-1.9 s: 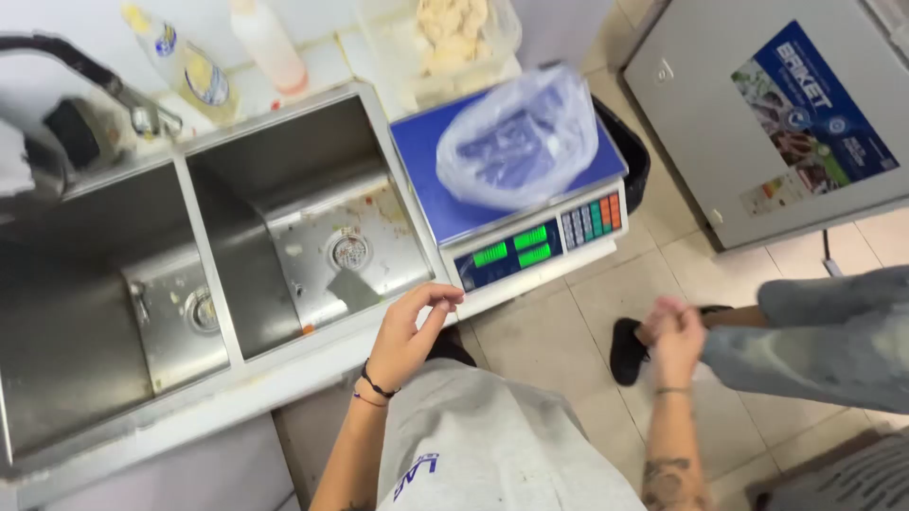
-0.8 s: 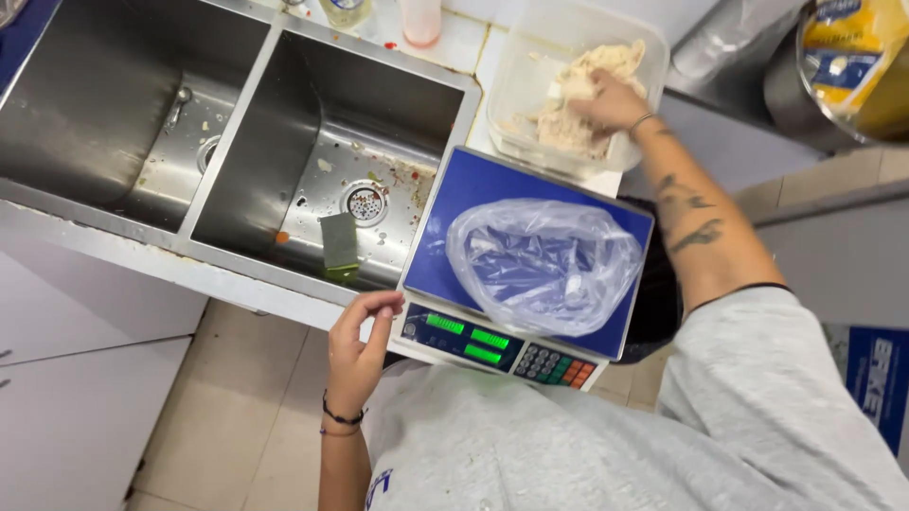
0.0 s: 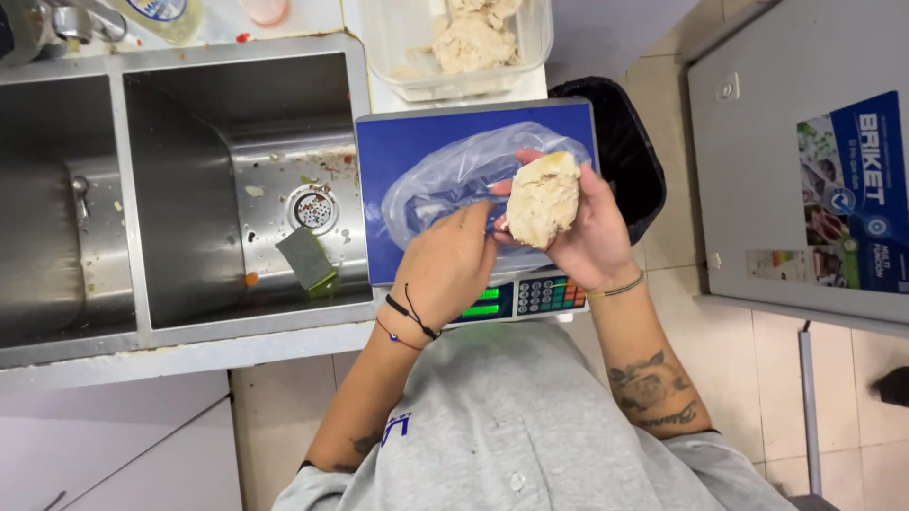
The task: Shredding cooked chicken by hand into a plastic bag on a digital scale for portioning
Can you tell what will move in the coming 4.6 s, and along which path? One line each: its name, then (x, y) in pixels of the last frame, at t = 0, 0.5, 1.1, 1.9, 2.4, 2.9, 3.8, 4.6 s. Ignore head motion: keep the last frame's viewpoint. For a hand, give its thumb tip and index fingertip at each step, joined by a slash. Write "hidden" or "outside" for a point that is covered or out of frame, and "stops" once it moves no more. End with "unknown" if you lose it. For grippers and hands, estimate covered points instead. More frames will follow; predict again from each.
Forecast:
piece of cooked chicken: (543, 199) (546, 202) (508, 212) (494, 213) (487, 204) stops
left hand: (493, 241)/(489, 209) (542, 240)/(546, 193) (505, 244)/(490, 173) (489, 239)/(472, 194) (473, 234)/(469, 184) (489, 216)/(480, 200) (492, 222)/(483, 191) (500, 218)/(499, 190)
right hand: (587, 164)/(519, 154) (576, 179)/(530, 167) (538, 218)/(523, 187) (491, 229)/(494, 192) (512, 208)/(495, 181) (498, 222)/(493, 205) (536, 175)/(529, 156) (512, 204)/(506, 192)

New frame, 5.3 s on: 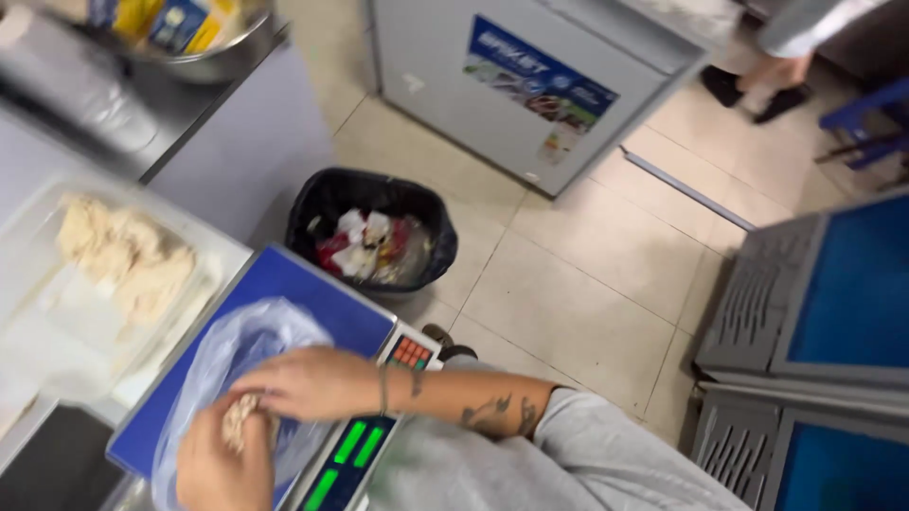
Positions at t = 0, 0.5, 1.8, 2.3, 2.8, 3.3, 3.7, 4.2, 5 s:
piece of cooked chicken: (241, 420) (247, 422) (245, 428) (239, 429) (254, 420) (263, 419) (259, 414) (259, 413) (246, 421)
left hand: (251, 413)/(236, 394) (258, 427)/(238, 406) (266, 417)/(246, 408) (252, 412)/(247, 408) (266, 409)/(255, 401) (301, 422)/(239, 370) (272, 433)/(241, 396) (278, 415)/(248, 394) (259, 427)/(237, 405)
right hand: (258, 402)/(232, 391) (276, 391)/(263, 388) (268, 389)/(245, 394) (251, 402)/(250, 393) (277, 392)/(257, 387) (273, 434)/(256, 418) (274, 426)/(238, 392) (275, 406)/(256, 391) (284, 423)/(242, 402)

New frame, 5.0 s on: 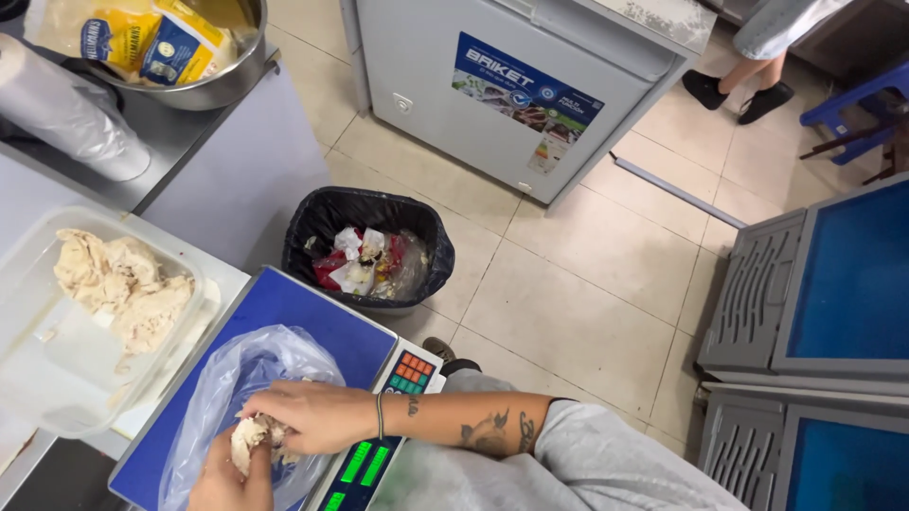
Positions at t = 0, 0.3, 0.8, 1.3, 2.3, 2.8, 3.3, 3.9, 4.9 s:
piece of cooked chicken: (251, 439) (250, 440) (250, 429) (253, 439) (250, 412) (236, 436) (239, 430) (229, 429) (229, 429)
left hand: (264, 444)/(241, 423) (284, 450)/(239, 420) (266, 435)/(240, 421) (274, 453)/(246, 420) (261, 419)/(241, 415) (255, 443)/(232, 433) (262, 439)/(234, 417) (234, 435)/(221, 428) (244, 440)/(218, 420)
right hand: (289, 439)/(247, 420) (280, 414)/(253, 408) (280, 420)/(253, 409) (277, 445)/(263, 412) (264, 405)/(259, 391) (241, 439)/(208, 438) (252, 425)/(205, 415) (236, 429)/(222, 415) (248, 418)/(213, 416)

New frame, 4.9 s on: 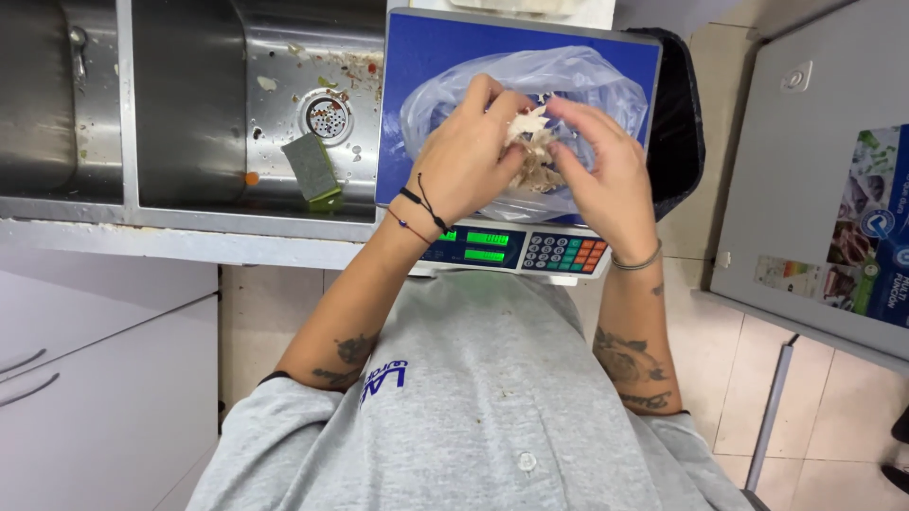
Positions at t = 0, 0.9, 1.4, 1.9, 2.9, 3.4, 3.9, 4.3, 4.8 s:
piece of cooked chicken: (528, 128) (543, 137) (545, 132) (544, 125) (532, 121) (519, 128) (508, 129) (513, 141) (534, 118)
left hand: (516, 146)/(526, 108) (521, 147)/(532, 90) (527, 136)/(537, 105) (525, 138)/(537, 108) (524, 142)/(523, 110) (500, 129)/(514, 112) (493, 151)/(512, 84) (493, 138)/(499, 83) (524, 150)/(520, 125)
right hand: (555, 143)/(545, 105) (547, 157)/(556, 114) (529, 148)/(551, 98) (559, 136)/(559, 127) (545, 143)/(568, 89) (543, 145)/(537, 130) (515, 162)/(512, 114) (502, 160)/(499, 114) (541, 126)/(537, 102)

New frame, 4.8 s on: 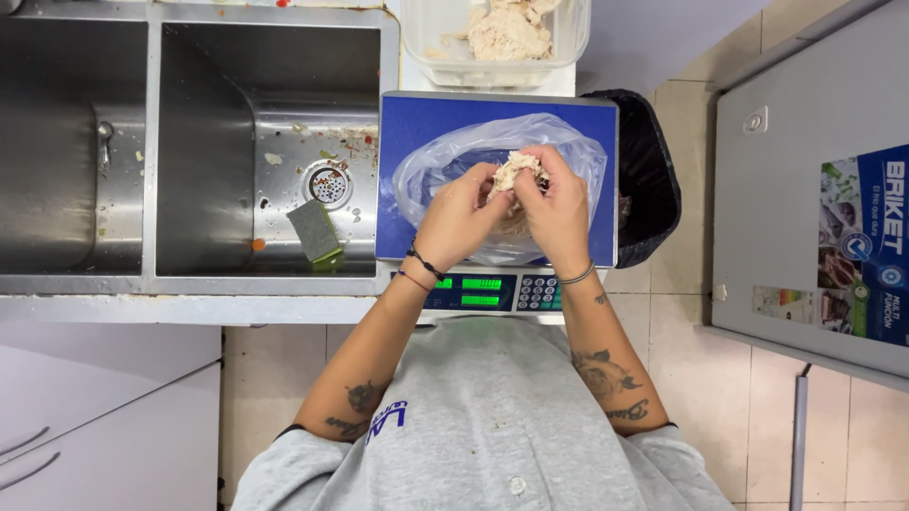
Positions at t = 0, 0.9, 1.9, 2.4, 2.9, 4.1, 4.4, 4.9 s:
piece of cooked chicken: (517, 172) (504, 178) (502, 183) (507, 185) (501, 183) (511, 190) (505, 196) (496, 191)
left hand: (511, 199)/(506, 178) (496, 184)/(494, 168) (498, 186)/(510, 159) (473, 183)/(500, 167) (490, 220)/(484, 166) (508, 213)/(503, 163) (477, 179)/(481, 173) (474, 213)/(472, 210)
right hand: (523, 178)/(518, 158) (503, 198)/(501, 158) (515, 186)/(511, 177) (538, 185)/(521, 177) (503, 228)/(501, 194) (535, 189)/(517, 170) (544, 174)/(532, 169) (521, 206)/(515, 199)

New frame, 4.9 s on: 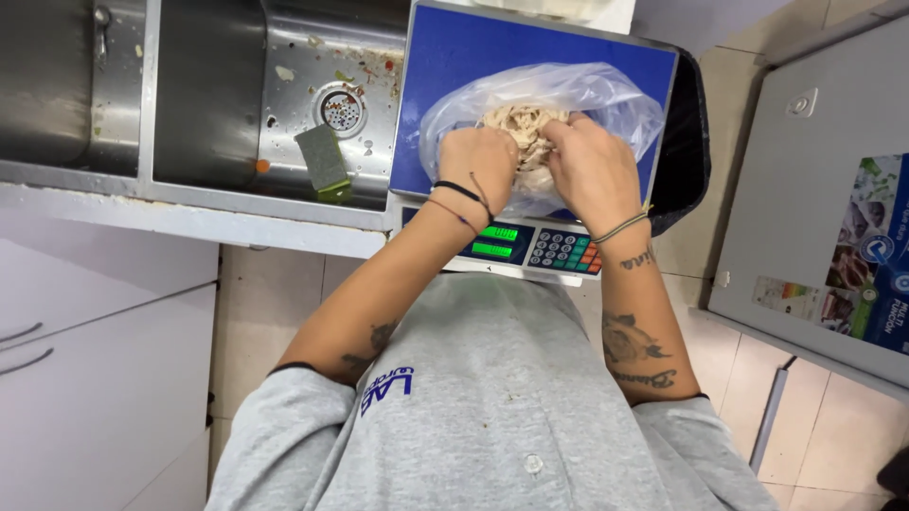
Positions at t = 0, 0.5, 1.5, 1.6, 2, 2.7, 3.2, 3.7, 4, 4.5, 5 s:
piece of cooked chicken: (527, 136) (529, 129) (549, 130) (554, 134) (551, 133) (548, 133) (537, 137) (534, 136) (544, 144) (514, 159) (530, 145)
left hand: (498, 158)/(497, 155) (517, 140)/(515, 138) (538, 153)/(546, 119) (540, 151)/(543, 117) (536, 137)/(541, 125) (542, 149)/(553, 117) (491, 136)/(520, 94) (506, 153)/(522, 122) (509, 133)/(517, 117) (515, 175)/(523, 119) (534, 150)/(533, 107)
right hand: (554, 155)/(549, 147) (549, 146)/(534, 110) (561, 132)/(565, 116) (567, 141)/(561, 110) (583, 123)/(570, 121) (563, 139)/(557, 117) (590, 131)/(558, 111) (540, 172)/(541, 127) (573, 137)/(556, 118) (530, 153)/(527, 139) (539, 153)/(546, 153)

